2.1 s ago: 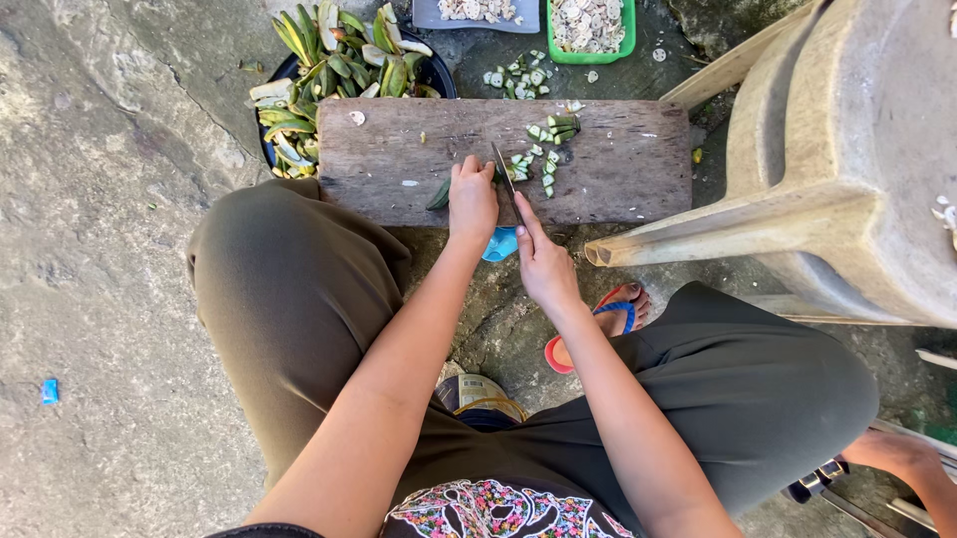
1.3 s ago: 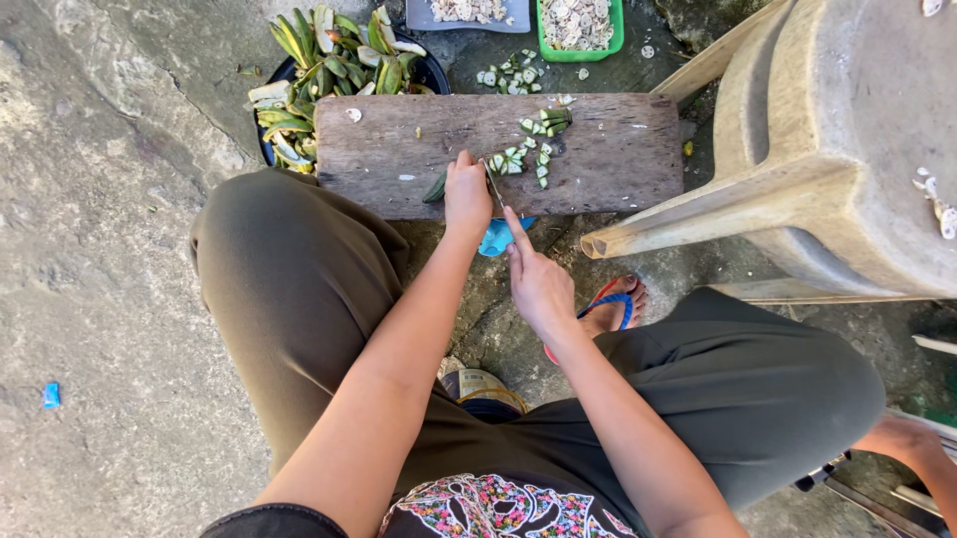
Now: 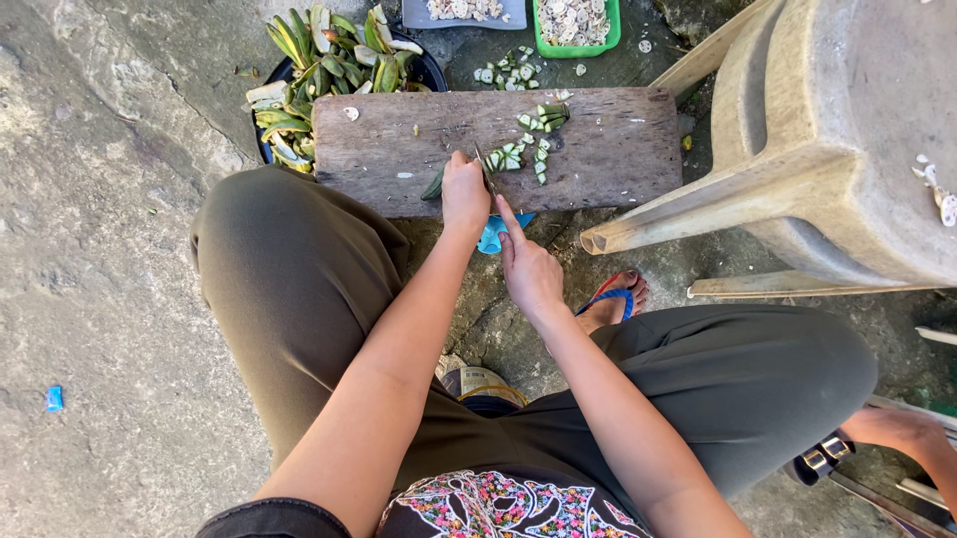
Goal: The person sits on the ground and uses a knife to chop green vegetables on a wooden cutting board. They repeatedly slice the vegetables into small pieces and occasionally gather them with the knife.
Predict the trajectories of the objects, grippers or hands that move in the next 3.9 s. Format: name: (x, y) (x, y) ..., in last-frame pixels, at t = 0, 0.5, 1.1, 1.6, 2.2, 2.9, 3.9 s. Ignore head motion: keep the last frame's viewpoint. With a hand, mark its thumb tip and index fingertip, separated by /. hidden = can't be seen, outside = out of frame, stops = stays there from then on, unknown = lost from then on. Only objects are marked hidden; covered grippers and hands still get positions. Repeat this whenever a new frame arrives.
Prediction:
right hand: (504, 238)/(505, 198) (497, 213)/(502, 177) (498, 232)/(503, 194) (497, 220)/(502, 183) (498, 232)/(502, 195) (502, 245)/(505, 205) (504, 249)/(506, 209)

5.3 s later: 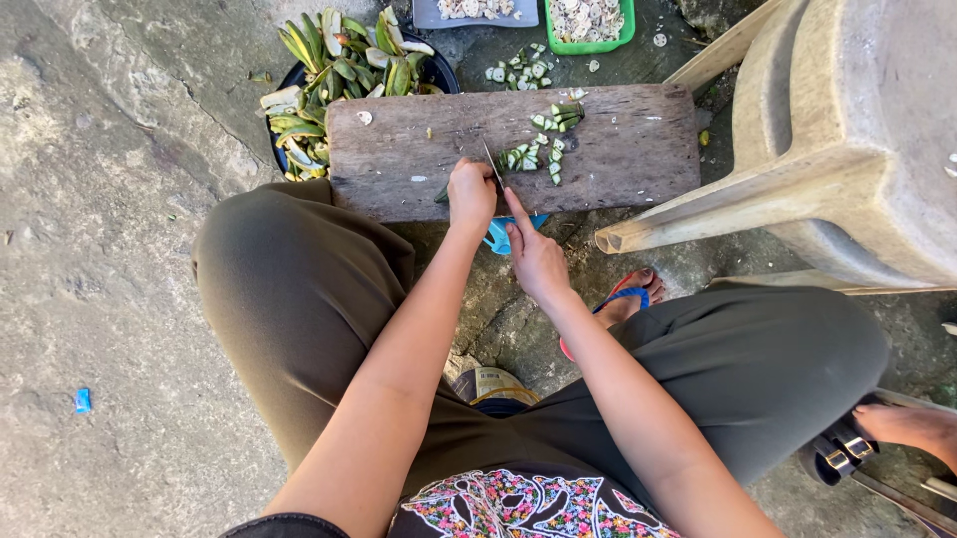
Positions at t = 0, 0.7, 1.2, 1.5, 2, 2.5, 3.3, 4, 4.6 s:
kitchen knife: (498, 176) (502, 196) (501, 177) (495, 197) (497, 180) (499, 200) (495, 192) (501, 186) (580, 195)
left hand: (485, 180)/(490, 173) (482, 176)/(485, 169) (486, 179)/(486, 170) (481, 179)/(483, 172) (486, 181)/(485, 172) (480, 177)/(479, 170) (479, 174)/(480, 169) (484, 183)/(483, 177) (514, 180)/(496, 152)
right hand: (508, 228)/(511, 190) (515, 248)/(515, 207) (510, 217)/(511, 184) (511, 252)/(513, 213) (507, 226)/(510, 190) (510, 254)/(511, 215) (509, 244)/(509, 207) (515, 231)/(516, 200) (582, 227)/(577, 222)

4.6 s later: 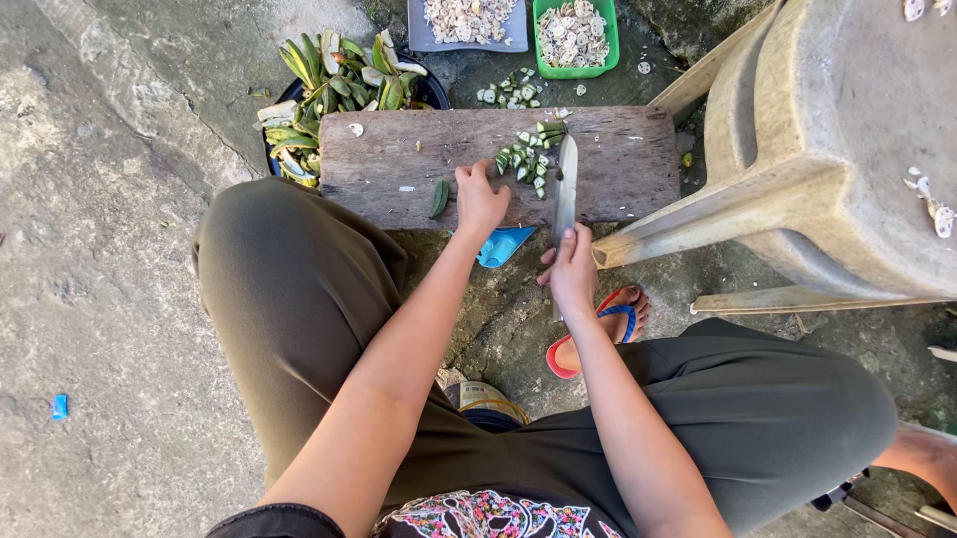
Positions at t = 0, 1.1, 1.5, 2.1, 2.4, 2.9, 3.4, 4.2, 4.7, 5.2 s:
kitchen knife: (565, 202) (546, 106) (581, 159) (535, 203) (496, 204) (492, 189) (490, 190) (493, 184) (487, 193) (490, 205)
green vegetable piece: (440, 199) hidden hidden (485, 193) stops
pile of chopped green vegetable: (528, 154) (518, 88) (509, 90) stops
left hand: (503, 188)/(486, 161) (497, 96)/(489, 81) (471, 167)/(425, 143) (478, 205)/(482, 183) (476, 206)/(481, 190) (478, 203)/(484, 189) (478, 204)/(484, 184) (482, 199)/(486, 185) (477, 200)/(482, 187) (476, 196)/(480, 190)
right hand: (567, 232)/(563, 228) (533, 134)/(556, 102) (557, 193)/(581, 175) (533, 247)/(537, 237) (517, 275)/(512, 221) (510, 259)/(504, 209) (496, 246)/(503, 205) (497, 241)/(502, 202) (496, 250)/(499, 207) (499, 261)/(503, 216)

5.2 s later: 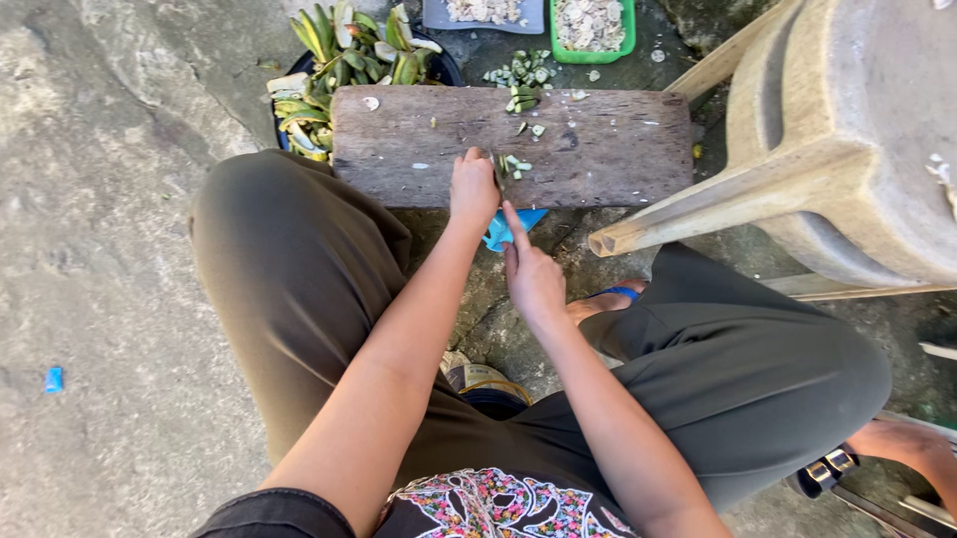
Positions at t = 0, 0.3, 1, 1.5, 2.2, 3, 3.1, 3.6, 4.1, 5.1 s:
kitchen knife: (501, 190) (501, 192) (501, 194) (498, 169) (503, 176) (506, 189) (501, 181) (497, 171) (501, 180) (496, 171)
right hand: (508, 247)/(513, 202) (509, 252)/(514, 209) (509, 256)/(514, 212) (503, 225)/(511, 184) (507, 229)/(515, 188) (512, 249)/(518, 207) (507, 238)/(513, 196) (503, 227)/(510, 187) stops

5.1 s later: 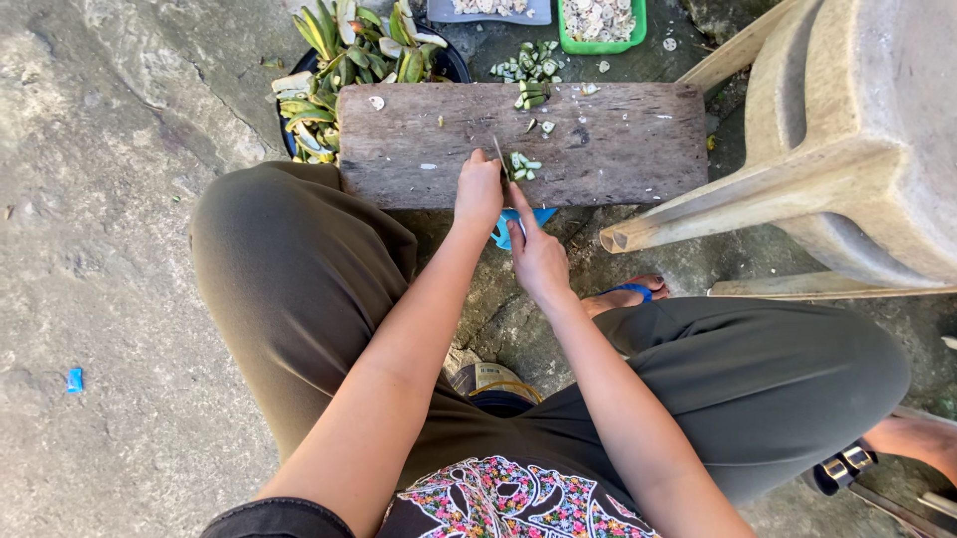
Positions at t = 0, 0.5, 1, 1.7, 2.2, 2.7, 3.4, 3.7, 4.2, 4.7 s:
kitchen knife: (505, 170) (513, 181) (517, 188) (507, 176) (505, 179) (515, 171) (507, 176) (514, 175) (510, 186) (517, 173)
right hand: (511, 224)/(519, 186) (520, 230)/(528, 192) (525, 245)/(529, 203) (516, 236)/(522, 197) (513, 240)/(519, 197) (516, 216)/(527, 182) (512, 228)/(519, 189) (518, 218)/(526, 184) (516, 240)/(522, 199) (520, 218)/(529, 181)

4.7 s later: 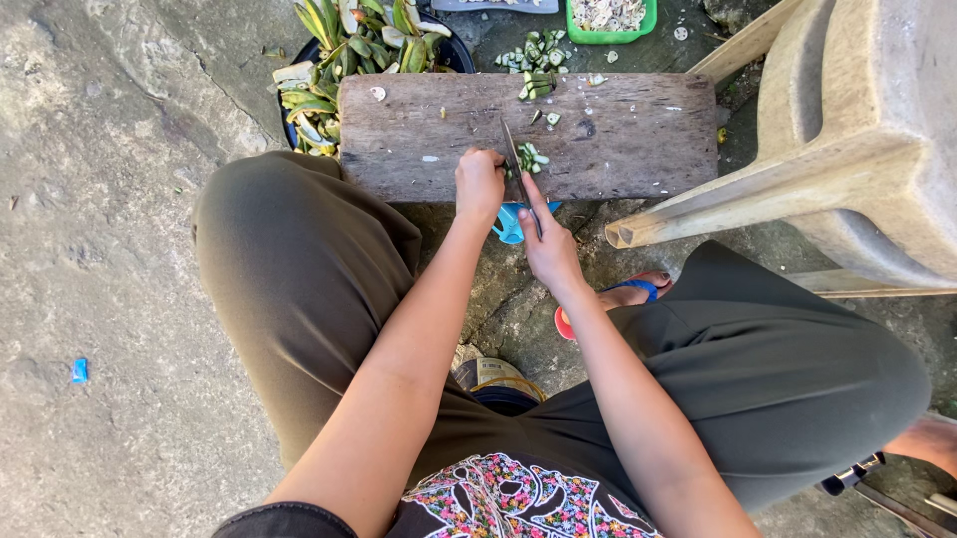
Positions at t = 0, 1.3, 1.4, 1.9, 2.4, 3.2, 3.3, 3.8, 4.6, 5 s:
kitchen knife: (517, 167) (512, 184) (513, 179) (528, 166) (583, 180) (564, 85) (564, 70) (510, 81) (624, 25) (500, 62)
pile of chopped green vegetable: (531, 157) (531, 157) (531, 157) (531, 157) (538, 157) (547, 64) (548, 48) (537, 52) stops
left hand: (495, 169)/(499, 157) (492, 168)/(495, 160) (493, 168)/(497, 160) (513, 162)/(510, 152) (539, 201)/(508, 137) (534, 80)/(532, 46) (540, 61)/(537, 28) (471, 35)/(468, 19) (506, 122)/(494, 104) (484, 115)/(465, 95)
right hand: (520, 213)/(529, 175) (521, 242)/(527, 199) (518, 232)/(526, 191) (527, 207)/(536, 175) (569, 211)/(581, 211) (544, 110)/(560, 105) (544, 108)/(552, 100) (518, 128)/(522, 120) (621, 79)/(632, 60) (516, 105)/(525, 87)

